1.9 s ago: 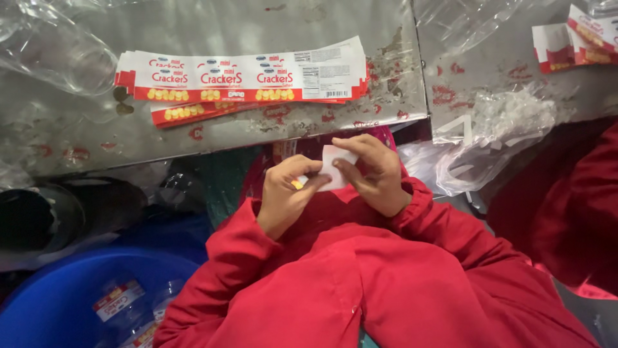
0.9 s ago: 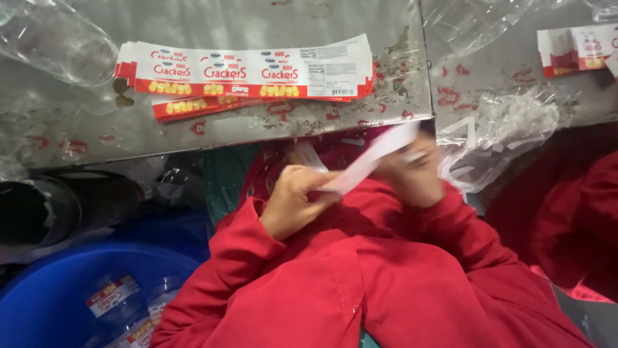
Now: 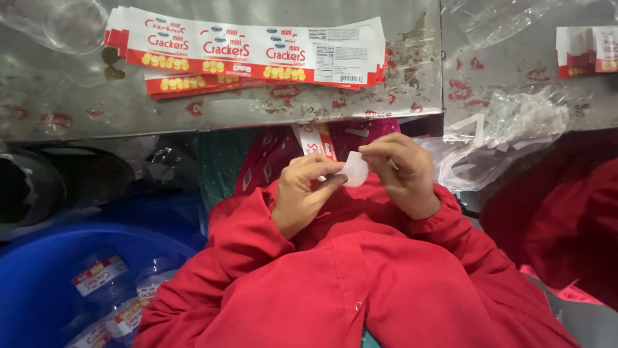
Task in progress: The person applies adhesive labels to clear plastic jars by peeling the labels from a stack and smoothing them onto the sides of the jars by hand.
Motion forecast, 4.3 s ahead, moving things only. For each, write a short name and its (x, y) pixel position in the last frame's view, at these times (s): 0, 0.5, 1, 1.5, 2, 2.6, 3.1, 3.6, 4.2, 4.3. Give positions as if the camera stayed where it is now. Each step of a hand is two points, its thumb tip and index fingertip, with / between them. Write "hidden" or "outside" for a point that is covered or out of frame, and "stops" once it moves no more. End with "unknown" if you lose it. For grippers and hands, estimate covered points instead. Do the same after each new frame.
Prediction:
red and white cracker label: (323, 155) (313, 151) (312, 149) (324, 158) (321, 155) (409, 163) (406, 159) (388, 126) (348, 163) (350, 165)
clear plastic jar: (53, 17) (53, 17) (53, 17) (53, 17) (53, 17) (46, 20) (112, 122) (324, 151) (329, 161) (330, 161)
left hand: (344, 181)/(344, 172) (351, 186)/(354, 177) (349, 184)/(351, 176) (340, 179)/(340, 160) (326, 163)/(329, 153) (162, 64)/(67, 1) (125, 112)/(4, 56) (323, 146)/(299, 98) (296, 141)/(310, 98) (304, 148)/(311, 98)
right hand: (366, 159)/(362, 148) (359, 165)/(357, 163) (352, 172)/(352, 161) (504, 108)/(500, 116) (490, 129)/(483, 121) (378, 163)/(371, 151) (403, 146)/(395, 120) (418, 118)/(415, 111) (383, 151)/(375, 133) (380, 154)/(372, 137)

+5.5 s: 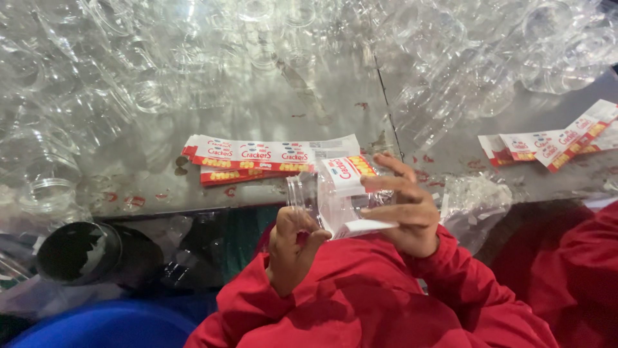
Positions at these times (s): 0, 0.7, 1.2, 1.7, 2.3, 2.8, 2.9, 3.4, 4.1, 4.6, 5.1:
red and white cracker label: (346, 191) (356, 201) (328, 195) hidden hidden hidden hidden hidden hidden hidden hidden
clear plastic jar: (338, 196) (343, 204) (312, 196) hidden hidden hidden hidden hidden hidden hidden hidden
red and white cracker label: (272, 153) (272, 153) (272, 153) (272, 153) (270, 140) (278, 130) (275, 131) (259, 140) (279, 154) (285, 161) (309, 169)
left hand: (329, 232)/(308, 224) (344, 244)/(321, 237) (307, 231)/(287, 225) (156, 275)/(121, 262) (318, 175)/(310, 142) (303, 162)/(303, 156) (301, 161)/(301, 157) (290, 156)/(292, 155) (335, 207)/(335, 199) (327, 204)/(326, 187) (250, 189)/(248, 188)
right hand: (362, 222)/(363, 220) (378, 208)/(377, 194) (347, 201)/(348, 164) (334, 174)/(340, 133) (331, 175)/(334, 139) (338, 170)/(335, 147) (339, 168)/(333, 153) (335, 173)/(338, 147) (334, 198)/(333, 177) (405, 157)/(387, 163) (426, 189)/(421, 188)

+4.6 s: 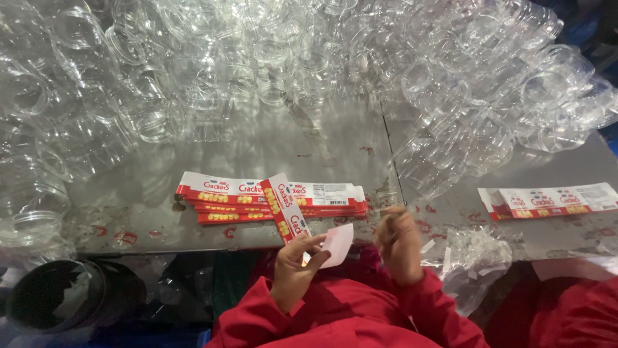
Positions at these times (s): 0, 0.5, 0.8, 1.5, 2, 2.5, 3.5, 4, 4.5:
red and white cracker label: (295, 220) (317, 228) (330, 266) (327, 265) (331, 271) (363, 302) (415, 252) (371, 244) (335, 253)
clear plastic jar: (212, 118) (212, 118) (212, 118) (212, 118) (212, 118) (212, 118) (332, 276) (328, 257) (322, 254)
left hand: (330, 257)/(330, 239) (252, 240)/(251, 239) (332, 273)/(332, 270) (344, 290)/(349, 276) (333, 283)/(334, 274) (356, 283)/(361, 270) (304, 234)/(309, 232) (316, 254)/(316, 225) (309, 260)/(314, 225)
right hand: (408, 211)/(391, 216) (430, 242)/(424, 241) (360, 270)/(356, 258) (373, 250)/(368, 260) (474, 257)/(470, 260) (364, 301)/(350, 282) (418, 249)/(413, 236) (395, 248)/(393, 242) (356, 268)/(350, 252)

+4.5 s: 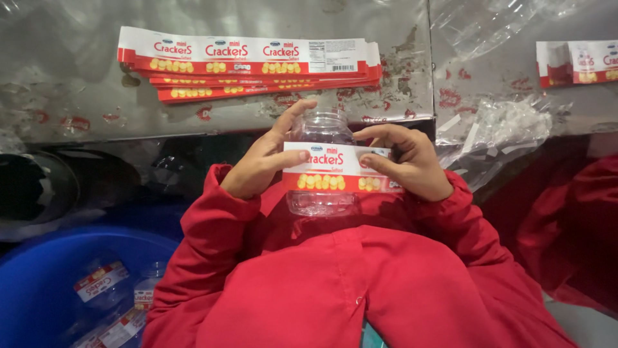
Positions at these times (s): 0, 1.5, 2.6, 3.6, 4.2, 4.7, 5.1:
red and white cracker label: (340, 168) (368, 141) hidden hidden hidden hidden hidden
clear plastic jar: (322, 161) (365, 142) hidden hidden hidden hidden hidden
red and white cracker label: (241, 55) (241, 55) (239, 60) (308, 126) (301, 128) (307, 124) (390, 123)
left hand: (307, 154)/(314, 103) (343, 186)/(320, 175) (296, 81)/(290, 54) (335, 166)/(336, 155) (340, 167)/(340, 156) (332, 156)/(329, 138) (303, 152)/(298, 153)
right hand: (367, 159)/(360, 139) (385, 132)/(384, 100) (323, 185)/(315, 177) (349, 149)/(349, 132) (352, 150)/(353, 136) (434, 115)/(412, 116) (448, 113)/(450, 124)

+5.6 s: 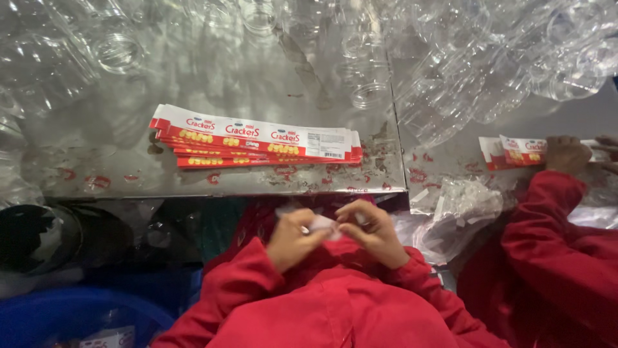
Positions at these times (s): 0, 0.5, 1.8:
red and white cracker label: (319, 224) (306, 220) (330, 221)
left hand: (326, 228)/(322, 227) (335, 237)/(340, 228) (333, 233)/(333, 217)
right hand: (349, 221)/(348, 211) (340, 227)/(338, 216) (443, 212)/(453, 195)

